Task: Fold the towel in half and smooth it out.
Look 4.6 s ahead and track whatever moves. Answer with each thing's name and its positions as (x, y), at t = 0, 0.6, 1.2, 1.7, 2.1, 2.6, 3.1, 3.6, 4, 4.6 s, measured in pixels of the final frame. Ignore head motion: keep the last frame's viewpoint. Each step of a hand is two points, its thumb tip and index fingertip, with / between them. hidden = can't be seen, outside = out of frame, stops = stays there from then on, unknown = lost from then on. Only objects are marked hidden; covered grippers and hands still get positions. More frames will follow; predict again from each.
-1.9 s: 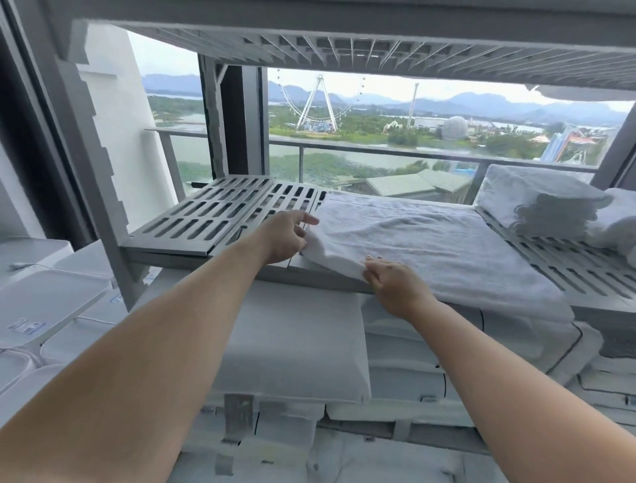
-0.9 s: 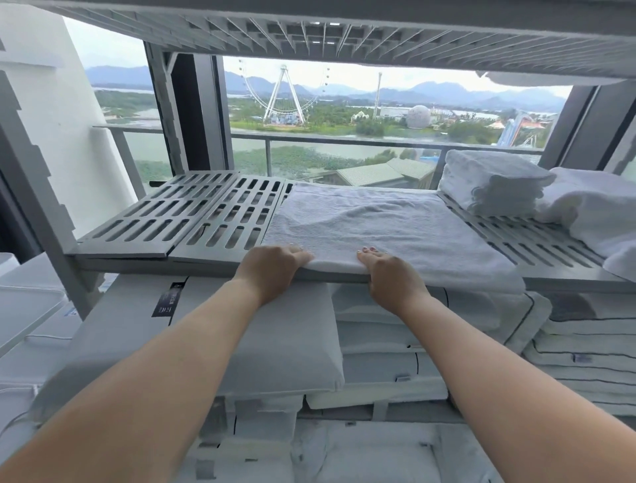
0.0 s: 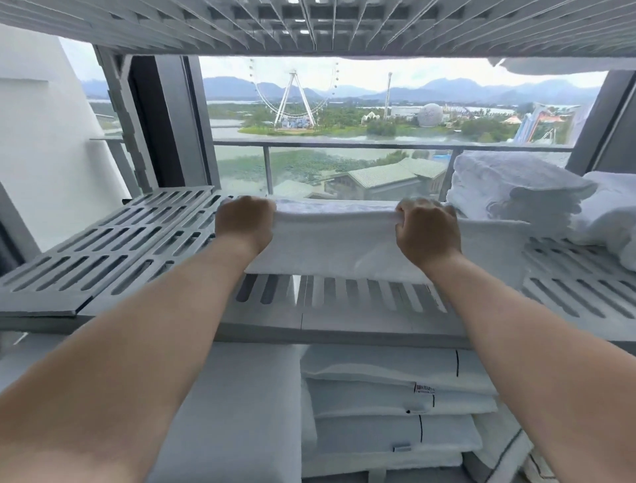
white towel: (363, 242) (364, 242) (364, 242) (364, 243) (357, 239) (356, 241) (351, 249) (348, 258) (349, 259) (354, 250)
left hand: (253, 213)/(261, 222) (273, 212)/(283, 217) (353, 239)/(351, 232) (342, 235)/(340, 226) (395, 231)/(388, 233) (405, 243)/(392, 230) (352, 217)/(349, 211) (344, 204)/(340, 205) (344, 203)/(338, 203) (347, 189)/(337, 194)
right hand: (409, 219)/(406, 215) (398, 224)/(401, 228) (401, 229)/(404, 225) (435, 244)/(431, 246) (461, 240)/(446, 232) (449, 228)/(438, 228) (419, 209)/(414, 207) (403, 212)/(394, 196) (407, 206)/(400, 198) (418, 201)/(412, 199)

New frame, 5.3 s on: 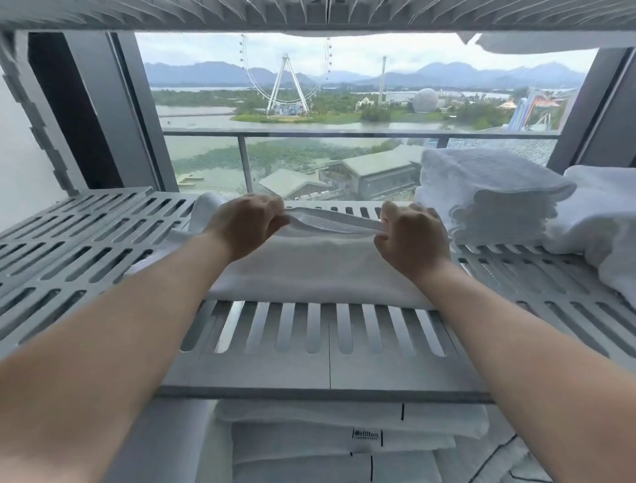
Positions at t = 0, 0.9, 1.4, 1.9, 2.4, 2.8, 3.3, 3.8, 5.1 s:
white towel: (298, 254) (301, 268) (297, 270) (281, 267) (286, 267) (290, 269) (295, 269) (293, 268) (213, 250)
left hand: (288, 215)/(270, 216) (230, 277)/(255, 267) (264, 248)/(239, 288) (345, 259)/(339, 238) (347, 259)/(340, 236) (345, 261)/(340, 247) (339, 267)/(336, 256) (347, 275)/(339, 255) (145, 208)/(172, 219)
right hand: (388, 235)/(391, 224) (384, 283)/(391, 298) (377, 275)/(383, 285) (412, 268)/(411, 258) (421, 266)/(439, 277) (425, 253)/(442, 250) (419, 282)/(444, 289) (423, 260)/(453, 244) (177, 218)/(184, 190)

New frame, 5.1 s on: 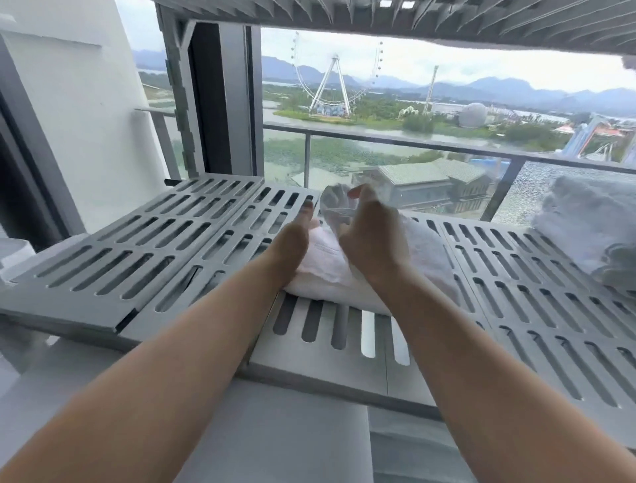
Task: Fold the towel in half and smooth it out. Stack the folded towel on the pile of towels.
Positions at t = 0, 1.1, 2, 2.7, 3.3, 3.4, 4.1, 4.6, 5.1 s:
white towel: (368, 254) (372, 264) (368, 268) (426, 297) (521, 307) (530, 308) outside outside outside
left hand: (311, 203)/(318, 216) (326, 220)/(326, 201) (354, 223)/(350, 227) (395, 254)/(389, 249) (530, 298)/(512, 257) (536, 298)/(520, 256) outside outside outside
right hand: (345, 218)/(355, 191) (325, 248)/(316, 227) (349, 259)/(365, 233) (440, 266)/(443, 256) (591, 318)/(601, 303) (613, 329)/(612, 299) outside outside outside

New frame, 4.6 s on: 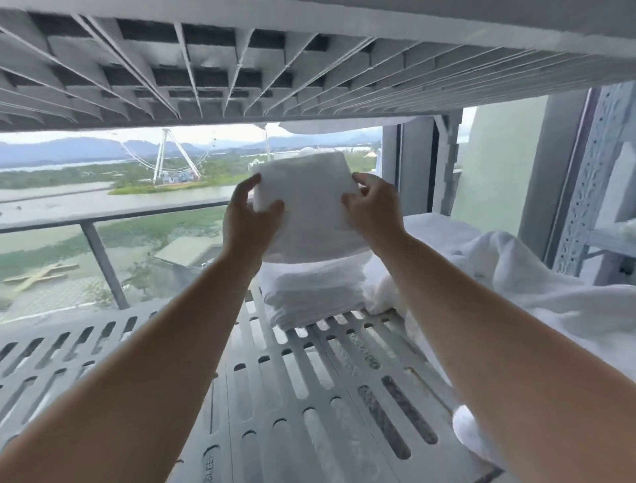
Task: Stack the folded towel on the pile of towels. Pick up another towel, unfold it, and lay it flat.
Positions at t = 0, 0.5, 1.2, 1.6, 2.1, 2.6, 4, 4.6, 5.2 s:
white towel: (308, 207) (306, 227) (297, 226) (300, 225) stops
white towel with label: (462, 324) (462, 324) (462, 324) (462, 324) (469, 331) (483, 385) outside (27, 459) (14, 474)
left hand: (278, 203)/(261, 173) (288, 229)/(281, 218) (297, 240)/(272, 233) (297, 244)/(272, 232) (334, 282)/(344, 256) (367, 334)/(357, 317) outside outside outside
right hand: (349, 197)/(352, 175) (339, 227)/(341, 218) (345, 230)/(340, 221) (352, 248)/(341, 235) (414, 327)/(432, 268) (427, 318)/(437, 295) (157, 365)/(171, 358) (96, 315)/(55, 283) (99, 406)/(111, 390)

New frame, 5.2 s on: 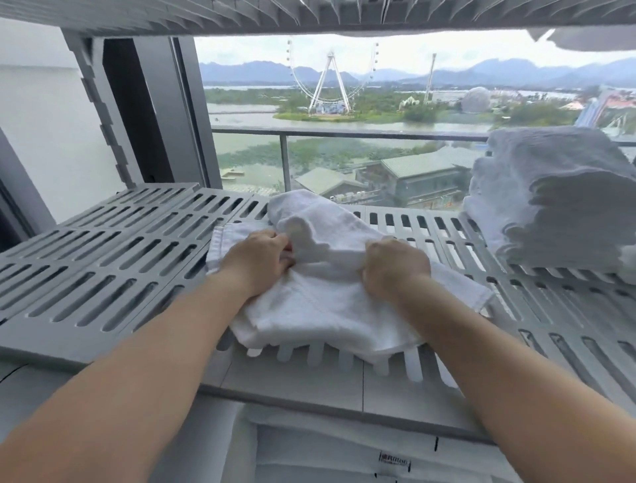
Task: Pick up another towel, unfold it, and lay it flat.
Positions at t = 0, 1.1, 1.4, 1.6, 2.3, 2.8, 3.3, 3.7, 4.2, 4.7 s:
white towel with label: (333, 279) (269, 301) (284, 305) (294, 324) (341, 360) (352, 374) (354, 378) (356, 344) (345, 315) (330, 310)
left hand: (294, 255)/(286, 254) (318, 299)/(344, 295) (330, 310)/(347, 301) (398, 340)/(382, 300) (484, 413)/(426, 368) (480, 377)/(467, 367) (436, 389)/(428, 362) (332, 291)/(335, 266) (265, 182)/(274, 186) (292, 213)/(268, 212)
right hand: (369, 261)/(370, 254) (383, 318)/(384, 296) (384, 327)/(391, 325) (427, 310)/(420, 318) (519, 337)/(489, 309) (512, 346)/(489, 307) (488, 356)/(482, 360) (473, 304)/(463, 280) (436, 215)/(432, 215) (387, 241)/(383, 234)

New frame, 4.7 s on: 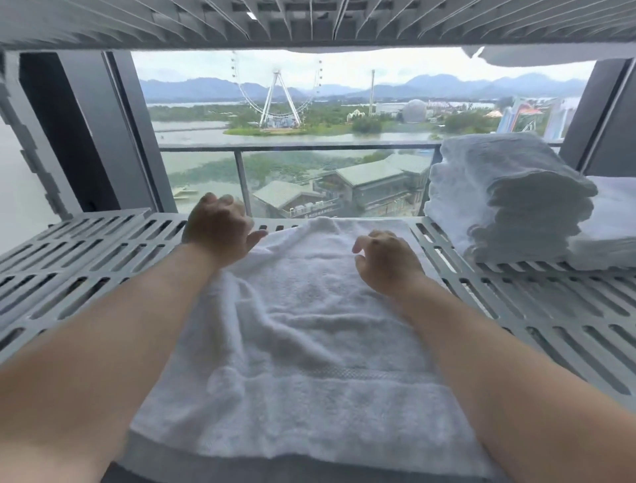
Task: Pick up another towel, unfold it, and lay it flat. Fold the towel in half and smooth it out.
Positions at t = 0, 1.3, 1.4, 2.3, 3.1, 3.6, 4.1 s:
white towel with label: (313, 334) (313, 329) (305, 325) (275, 352) (272, 353) (290, 338) (294, 323)
left hand: (261, 233)/(234, 234) (185, 236)/(184, 224) (181, 254)/(176, 256) (74, 369)/(68, 367) (182, 304)/(189, 287) (230, 265)/(216, 260) (239, 233)/(234, 229)
right hand: (362, 253)/(356, 246) (264, 277)/(266, 278) (258, 274)/(269, 279) (160, 367)/(175, 343) (194, 319)/(198, 328) (330, 251)/(327, 252) (332, 225)/(336, 234)

